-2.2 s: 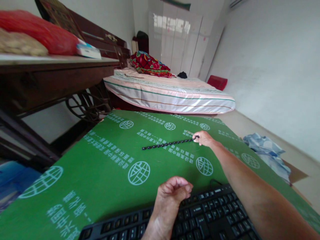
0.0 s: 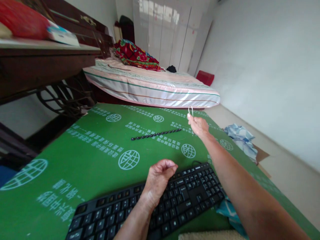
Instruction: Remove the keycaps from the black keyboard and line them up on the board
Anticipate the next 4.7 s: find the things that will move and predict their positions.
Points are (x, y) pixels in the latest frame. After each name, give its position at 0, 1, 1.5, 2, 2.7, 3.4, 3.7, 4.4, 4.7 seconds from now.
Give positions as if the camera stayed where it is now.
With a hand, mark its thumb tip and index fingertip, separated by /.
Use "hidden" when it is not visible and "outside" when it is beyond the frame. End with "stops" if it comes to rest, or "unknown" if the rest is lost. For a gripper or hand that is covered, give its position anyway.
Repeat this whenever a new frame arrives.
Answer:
wire keycap puller with black handle: (191, 117) (195, 164) (194, 164) (192, 163) (199, 161) stops
left hand: (179, 167)/(177, 170) (180, 170)/(179, 170) (180, 170)/(180, 171) (180, 169)/(180, 171) (181, 169)/(181, 171) (182, 173)/(183, 174) (182, 174)/(184, 175) (186, 175)/(188, 176) (186, 173)/(187, 174)
right hand: (189, 115)/(189, 125) (187, 165)/(188, 170) (188, 167)/(188, 171) (186, 167)/(188, 172) (189, 164)/(191, 169) (189, 166)/(192, 166) (189, 167)/(191, 166) (192, 168)/(194, 166) (191, 167)/(194, 166)

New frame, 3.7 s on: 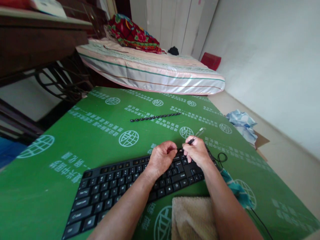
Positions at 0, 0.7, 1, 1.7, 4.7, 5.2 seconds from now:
wire keycap puller with black handle: (191, 141) (193, 141) (193, 141) (201, 137) stops
black keycap: hidden (181, 152) (181, 150) (180, 146) (182, 113) (181, 113)
left hand: (177, 151)/(178, 152) (180, 153)/(183, 154) (180, 151)/(181, 152) (178, 146)/(180, 145) (181, 113)/(180, 111) (180, 106)/(179, 104)
right hand: (183, 146)/(185, 145) (186, 146)/(188, 145) (185, 145)/(188, 145) (192, 133)/(195, 137) (189, 132)/(190, 139) (189, 133)/(190, 140)

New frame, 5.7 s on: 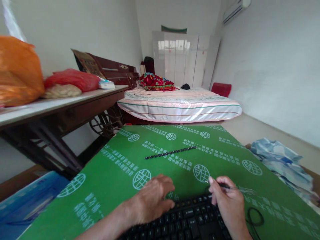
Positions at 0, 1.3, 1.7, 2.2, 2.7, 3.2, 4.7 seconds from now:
wire keycap puller with black handle: (223, 186) (219, 189) (219, 191) (217, 190) (206, 192) (211, 189) (211, 190)
right hand: (210, 179)/(215, 189) (205, 185)/(211, 195) (205, 189)/(212, 200) (204, 186)/(210, 196) (199, 192)/(203, 200) (202, 187)/(207, 194) (202, 189)/(207, 198)

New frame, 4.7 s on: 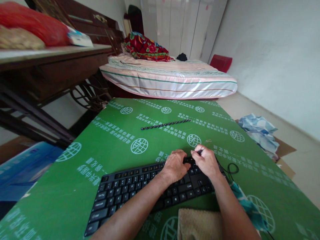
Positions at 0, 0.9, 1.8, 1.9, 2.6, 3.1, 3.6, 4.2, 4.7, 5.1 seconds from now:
wire keycap puller with black handle: (199, 152) (201, 152) (201, 152) (204, 151) (198, 153) (192, 154) (193, 154) (209, 150) (211, 148) (204, 151)
black keycap: (190, 160) (192, 159) (186, 154) (186, 152) (193, 119) (191, 117) (193, 119) stops
left hand: (187, 166)/(188, 162) (192, 159)/(192, 162) (187, 158)/(189, 159) (185, 154)/(187, 154) (194, 120)/(193, 120) (191, 119)/(189, 119) (188, 113)/(187, 111) (188, 126)/(186, 125) (178, 194)/(183, 188) (180, 201)/(184, 192)
right hand: (192, 151)/(195, 158) (193, 151)/(197, 158) (193, 148)/(196, 156) (195, 147)/(198, 154) (190, 147)/(193, 155) (186, 148)/(188, 155) (187, 148)/(188, 155) (199, 144)/(201, 152) (202, 145)/(205, 153) (196, 149)/(199, 156)

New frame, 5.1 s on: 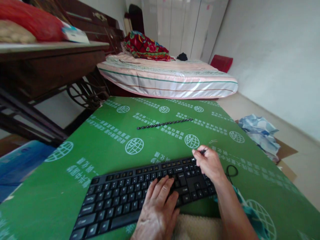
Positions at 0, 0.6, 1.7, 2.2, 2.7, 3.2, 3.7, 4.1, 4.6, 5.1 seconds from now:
wire keycap puller with black handle: (202, 152) (198, 153) (203, 152) (203, 151) (204, 151) (206, 150) (208, 149) (215, 147) (209, 148) (206, 149)
black keycap: (193, 160) (193, 160) (193, 160) (193, 160) (194, 158) (195, 158) (192, 155) (188, 142) (190, 134) (193, 119)
left hand: (175, 206)/(179, 196) (174, 206)/(180, 196) (185, 192)/(184, 184) (194, 167)/(196, 163) (191, 160)/(194, 162) (193, 159)/(194, 160) (191, 158)/(192, 159) (189, 142)/(188, 144) (190, 133)/(189, 136) (192, 121)/(191, 121)
right hand: (193, 151)/(197, 158) (192, 152)/(194, 157) (195, 150)/(199, 158) (195, 150)/(199, 157) (195, 150)/(199, 158) (196, 149)/(200, 157) (197, 146)/(201, 155) (204, 141)/(206, 151) (200, 142)/(201, 151) (197, 143)/(199, 152)

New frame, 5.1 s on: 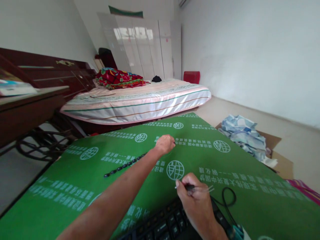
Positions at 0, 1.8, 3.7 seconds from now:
black keycap: (175, 142) (177, 139) outside
left hand: (174, 145)/(174, 145) (176, 137)/(175, 134) unknown
right hand: (178, 183)/(184, 195) (175, 185)/(180, 195) outside

